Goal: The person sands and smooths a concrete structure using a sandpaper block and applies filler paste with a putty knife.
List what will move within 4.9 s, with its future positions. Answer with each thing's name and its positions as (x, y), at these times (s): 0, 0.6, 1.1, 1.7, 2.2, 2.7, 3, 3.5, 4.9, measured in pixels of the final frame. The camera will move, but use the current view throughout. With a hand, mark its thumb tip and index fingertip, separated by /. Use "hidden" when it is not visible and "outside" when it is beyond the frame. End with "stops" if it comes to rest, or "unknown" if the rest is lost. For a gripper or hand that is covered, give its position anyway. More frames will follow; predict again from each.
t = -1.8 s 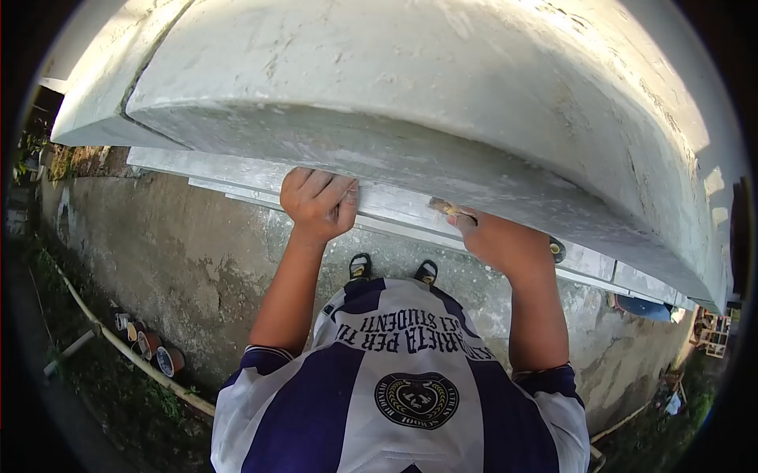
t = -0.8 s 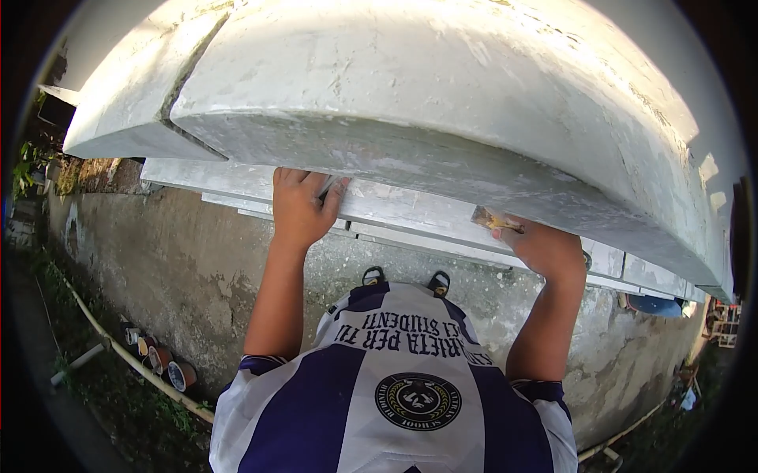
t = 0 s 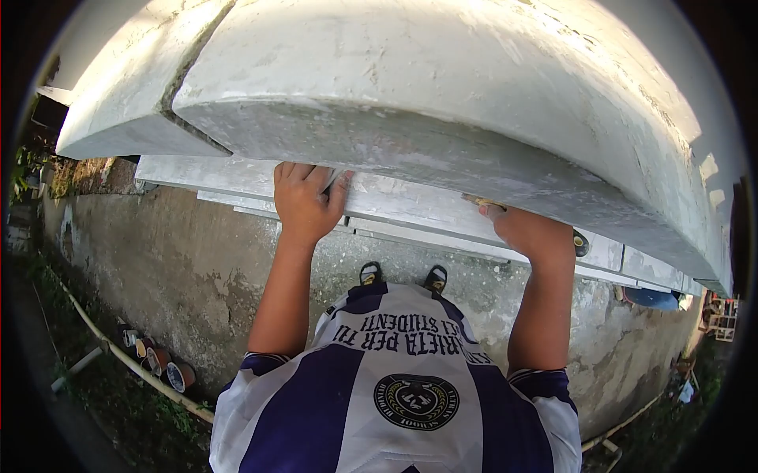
yellow and black scraper with sanding pad: (483, 203) (468, 200) (412, 188) (441, 194) (440, 193) (429, 209) (513, 233) (491, 224) hidden
right hand: (485, 210)/(500, 190) (474, 205)/(485, 184) (416, 193)/(424, 178) (452, 195)/(458, 179) (448, 204)/(456, 188) (447, 222)/(448, 207) (520, 243)/(524, 229) (489, 244)/(502, 229) (468, 206)/(476, 189)

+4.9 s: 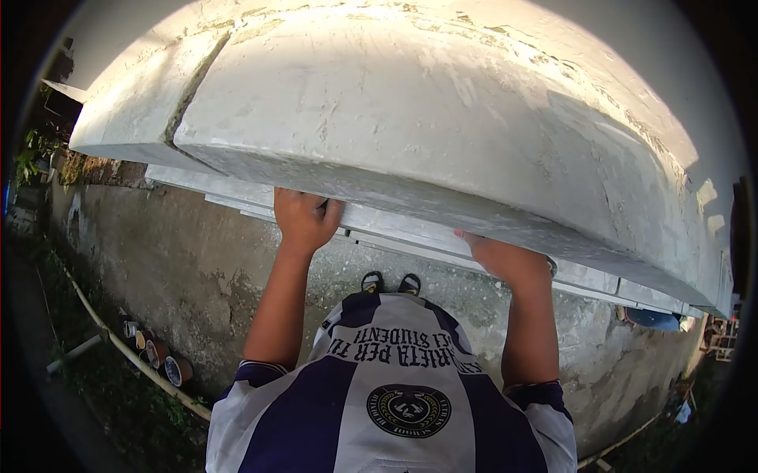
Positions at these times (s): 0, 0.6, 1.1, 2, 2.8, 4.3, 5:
left hand: (337, 196)/(335, 183) (334, 195)/(328, 179) (337, 194)/(335, 177) (339, 196)/(337, 184) (312, 190)/(312, 176) stops
right hand: (461, 226)/(471, 210) (452, 211)/(453, 195) (440, 220)/(447, 199) (487, 246)/(485, 226) (449, 227)/(456, 214) (416, 207)/(423, 185) (419, 205)/(431, 181)

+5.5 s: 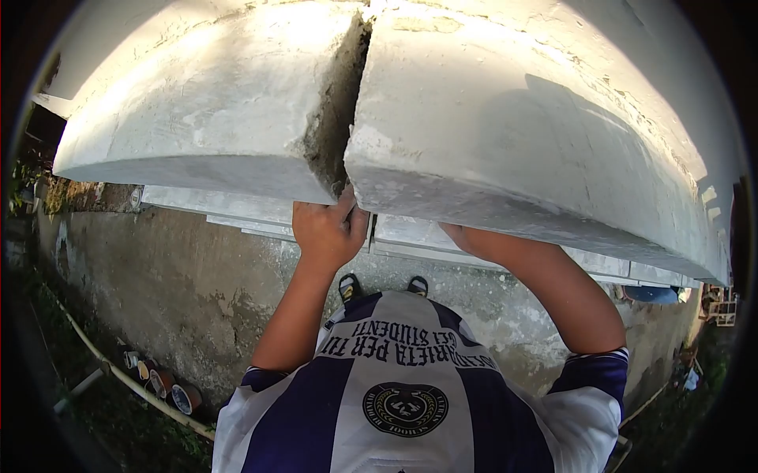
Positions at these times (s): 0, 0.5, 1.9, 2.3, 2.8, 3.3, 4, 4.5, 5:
yellow and black scraper with sanding pad: hidden hidden hidden hidden (462, 218) (496, 236) (470, 235) (485, 235) (434, 233)
narrow metal putty knife: hidden hidden hidden hidden (337, 189) (359, 189) (367, 193) (356, 208) (370, 192)
right hand: (449, 209)/(453, 187) (501, 217)/(502, 193) (483, 220)/(490, 197) (466, 216)/(471, 192) (484, 237)/(489, 215) (507, 254)/(517, 233) (495, 252)/(491, 238) (504, 254)/(501, 244) (454, 250)/(455, 241)

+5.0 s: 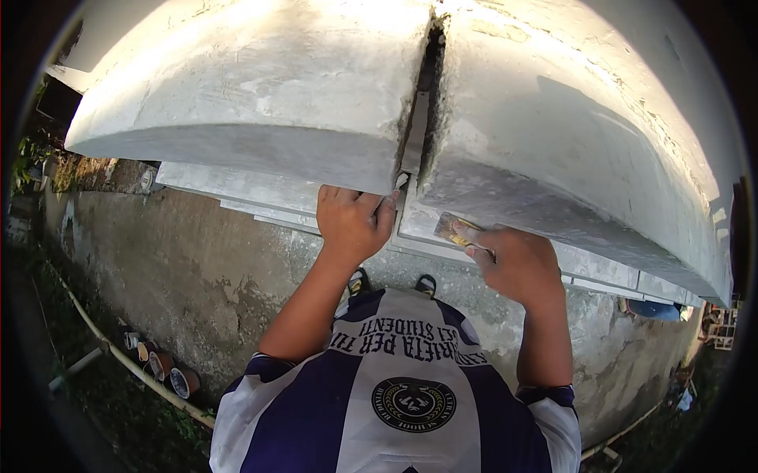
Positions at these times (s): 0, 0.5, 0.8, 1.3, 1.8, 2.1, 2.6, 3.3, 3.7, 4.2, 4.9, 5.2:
yellow and black scraper with sanding pad: (458, 232) (421, 230) (548, 250) (521, 239) (492, 227) (473, 220) (450, 213) (466, 219) (431, 209) (438, 215) (483, 249) (417, 229)
narrow metal putty knife: (397, 187) (394, 186) (391, 188) (387, 190) (382, 193) (385, 186) (396, 186) stops
right hand: (477, 250)/(479, 241) (439, 249)/(445, 239) (545, 255)/(554, 241) (536, 238)/(543, 215) (521, 233)/(526, 212) (470, 220)/(480, 205) (451, 214)/(460, 197) (478, 227)/(483, 205) (441, 221)/(448, 196) (448, 228)/(457, 203) (492, 267)/(500, 256) (429, 247)/(434, 234)

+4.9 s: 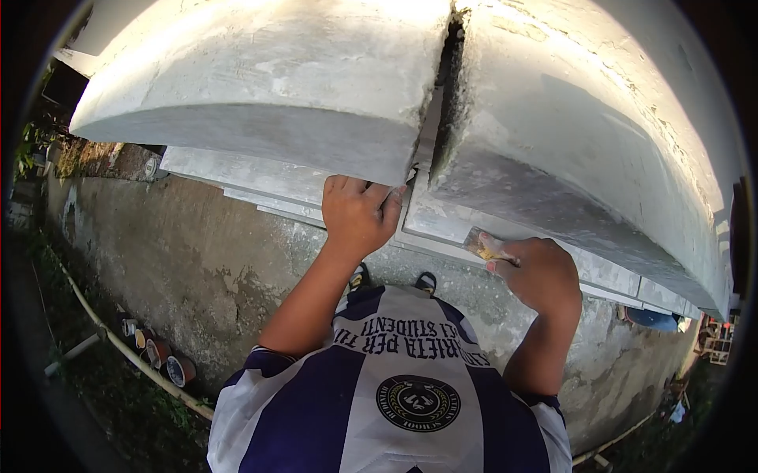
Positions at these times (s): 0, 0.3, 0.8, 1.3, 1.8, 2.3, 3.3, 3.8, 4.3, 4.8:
yellow and black scraper with sanding pad: (487, 247) (422, 224) (444, 221) (465, 219) (485, 217) (473, 211) (477, 240) (451, 241) (440, 243) (447, 244)
right hand: (495, 266)/(503, 255) (433, 243)/(439, 230) (536, 240)/(544, 217) (516, 224)/(519, 209) (486, 216)/(490, 202) (476, 212)/(482, 189) (482, 258)/(490, 244) (460, 262)/(467, 248) (451, 258)/(450, 245) (459, 263)/(454, 245)

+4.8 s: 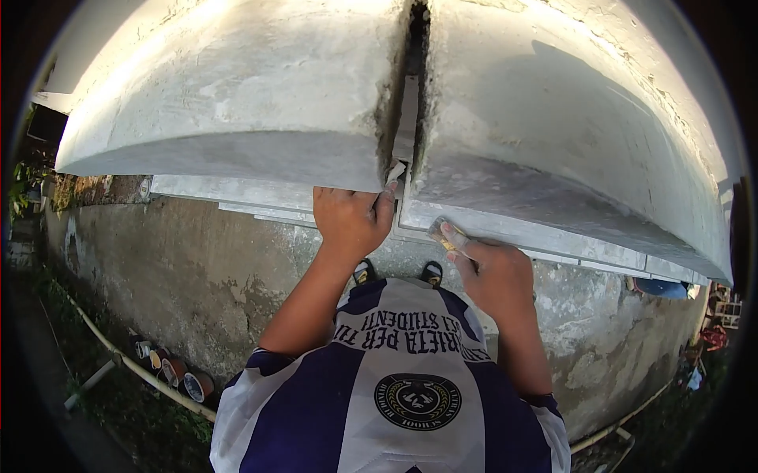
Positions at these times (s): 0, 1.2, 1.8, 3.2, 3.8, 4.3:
yellow and black scraper with sanding pad: (447, 238) (421, 226) (426, 218) (575, 264) (576, 282) (603, 255)
narrow metal putty knife: (393, 176) hidden (393, 174) (464, 220) (477, 221) (488, 222)
left hand: (381, 194)/(380, 179) (385, 196)/(385, 177) (388, 187)/(389, 168) (470, 222)/(463, 216) (464, 225)/(464, 216) (491, 227)/(483, 214)
right hand: (460, 257)/(454, 238) (436, 245)/(430, 226) (435, 233)/(437, 217) (573, 287)/(578, 256) (571, 286)/(573, 269) (611, 276)/(607, 258)

